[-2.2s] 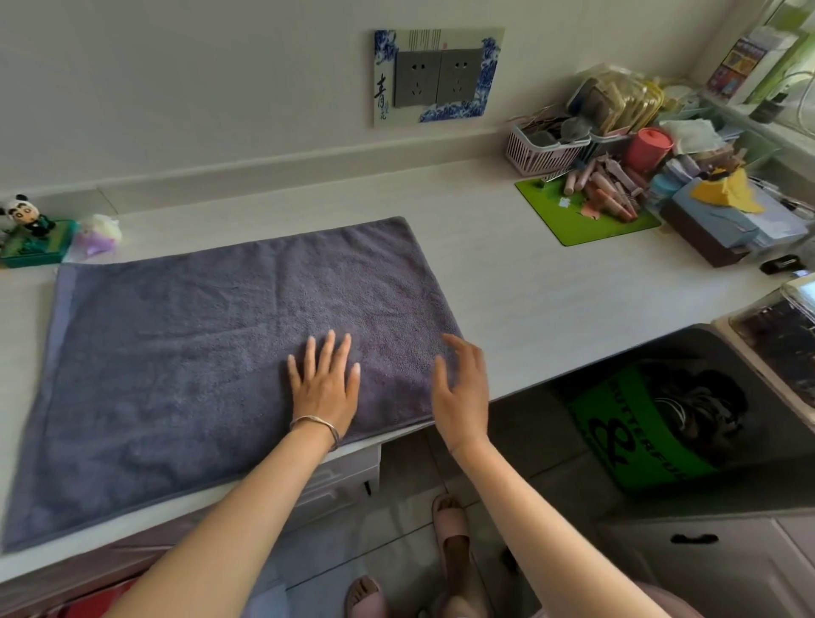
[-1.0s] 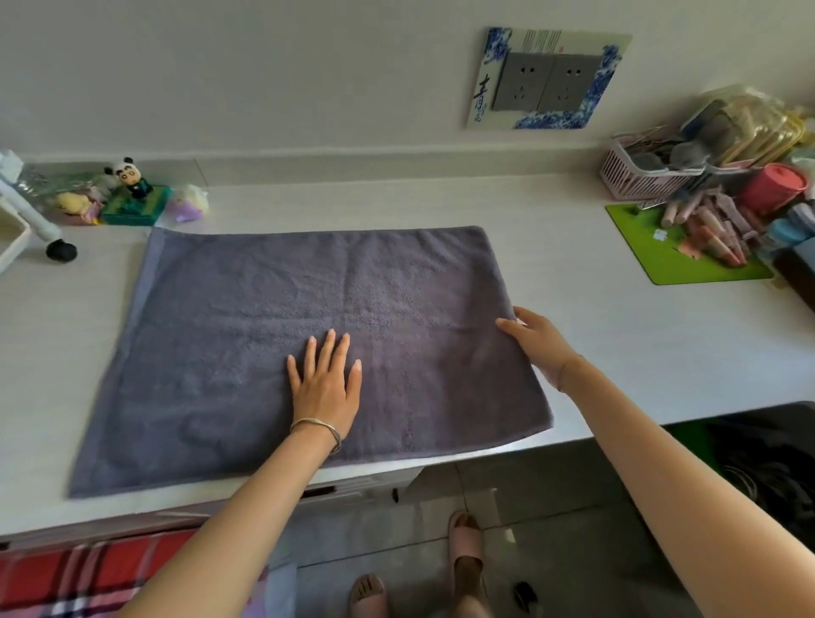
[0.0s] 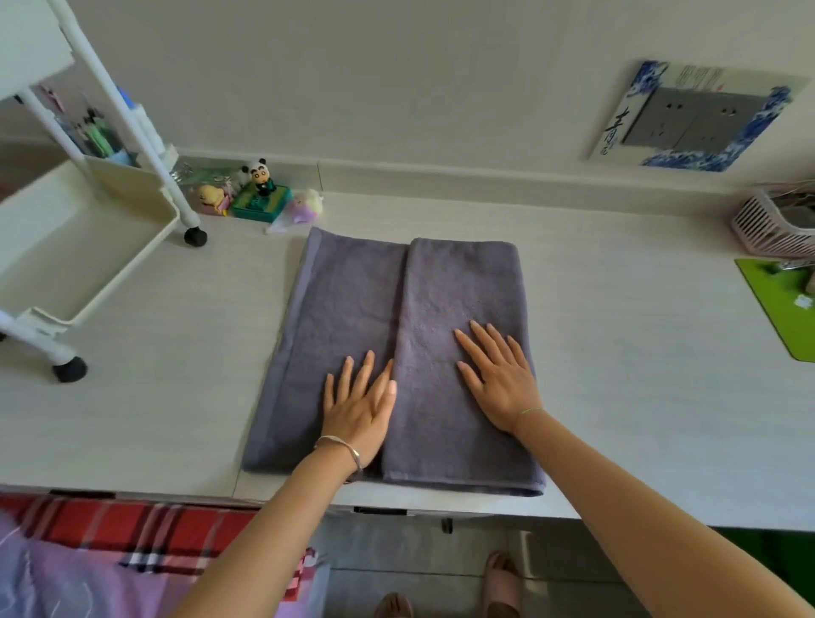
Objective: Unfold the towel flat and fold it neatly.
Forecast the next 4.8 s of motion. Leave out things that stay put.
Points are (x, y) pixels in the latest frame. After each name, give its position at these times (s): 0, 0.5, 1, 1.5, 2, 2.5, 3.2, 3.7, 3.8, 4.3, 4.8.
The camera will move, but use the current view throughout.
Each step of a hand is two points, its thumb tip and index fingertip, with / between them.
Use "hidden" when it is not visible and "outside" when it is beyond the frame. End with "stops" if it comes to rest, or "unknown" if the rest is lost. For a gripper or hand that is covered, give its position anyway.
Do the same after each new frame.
purple-grey towel: (407, 357) (407, 357) (518, 362) (481, 363) (460, 349) (442, 362) (478, 399) (485, 395) (484, 397) (489, 396) (493, 389)
left hand: (394, 384)/(391, 357) (473, 305)/(486, 326) (524, 320)/(515, 310) (411, 289)/(415, 311) (395, 284)/(399, 254) (391, 336)/(372, 314) (419, 322)/(411, 296) (411, 304)/(408, 298) (410, 313)/(407, 303) (413, 311)/(402, 302) (405, 290)/(392, 295)
right hand: (462, 363)/(461, 331) (533, 339)/(541, 357) (506, 388)/(516, 388) (405, 381)/(411, 378) (387, 355)/(397, 356) (436, 344)/(436, 334) (491, 358)/(503, 358) (543, 317)/(535, 312) (542, 333)/(537, 317) (558, 305)/(566, 307) (556, 304)/(573, 306)

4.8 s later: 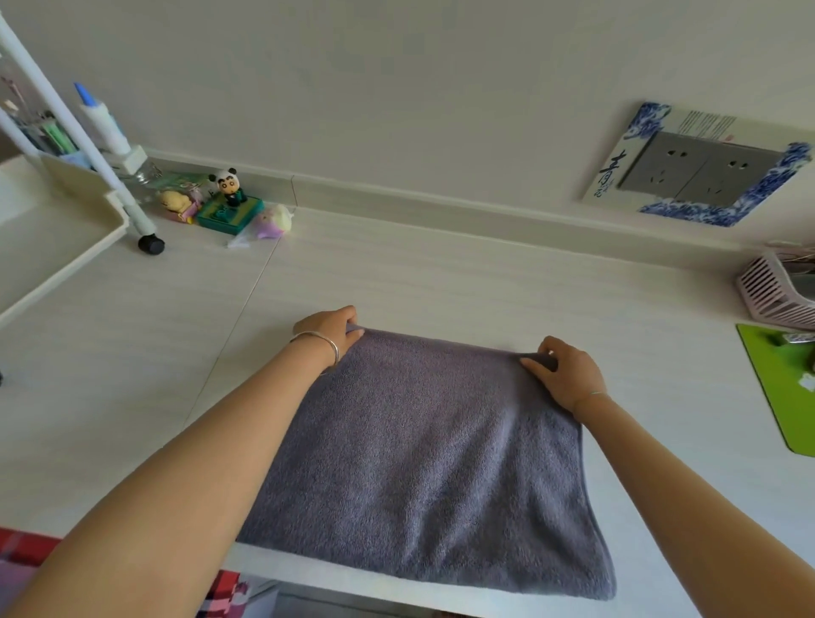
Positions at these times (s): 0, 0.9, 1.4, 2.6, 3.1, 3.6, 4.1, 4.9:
purple-grey towel: (436, 452) (431, 445) (431, 445) (433, 445) (395, 454) (355, 415) (350, 426) (402, 419)
left hand: (360, 326)/(347, 329) (417, 369)/(417, 334) (403, 462)/(404, 423) (377, 487)/(380, 414) (286, 401)/(303, 379) (259, 386)/(297, 386) (302, 397)/(297, 385) (364, 410)/(367, 365)
right hand: (525, 359)/(542, 364) (573, 432)/(592, 446) (423, 459)/(428, 422) (560, 478)/(557, 476) (474, 399)/(468, 353) (283, 423)/(316, 368) (346, 411)/(374, 369) (400, 411)/(422, 384)

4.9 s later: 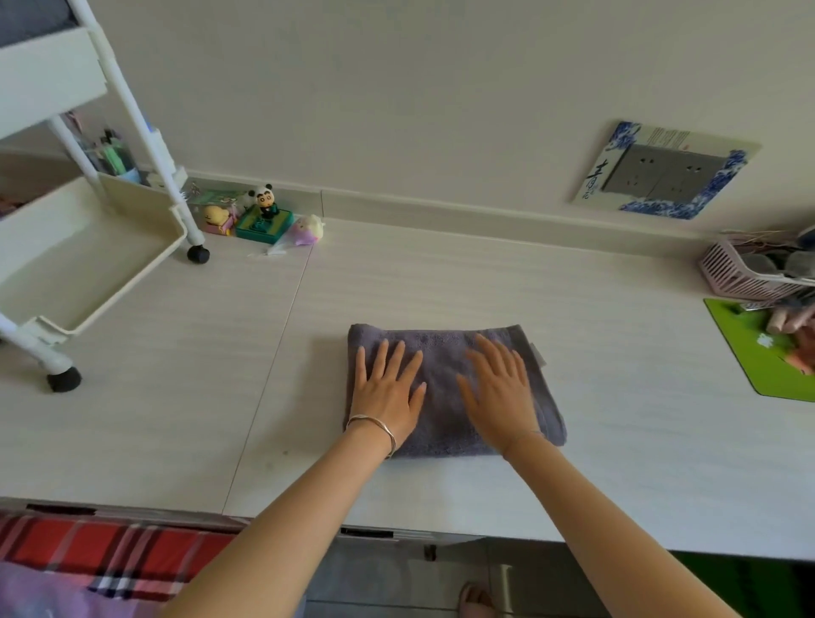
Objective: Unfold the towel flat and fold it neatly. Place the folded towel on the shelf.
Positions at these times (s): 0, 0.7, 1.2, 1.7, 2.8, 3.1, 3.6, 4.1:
purple-grey towel: (446, 389) (446, 389) (455, 402) (376, 298) (71, 203) (66, 212) (68, 234) (75, 231)
left hand: (422, 378)/(418, 342) (411, 365)/(366, 328) (397, 394)/(374, 407) (280, 323)/(294, 324) (77, 240)/outside (49, 229)/outside (73, 261)/outside (63, 248)/(11, 235)
right hand: (457, 373)/(465, 355) (529, 381)/(561, 356) (513, 394)/(514, 406) (485, 264)/(454, 261) (108, 180)/(107, 148) (91, 185)/(98, 155) (112, 208)/(117, 185) (78, 215)/(69, 207)

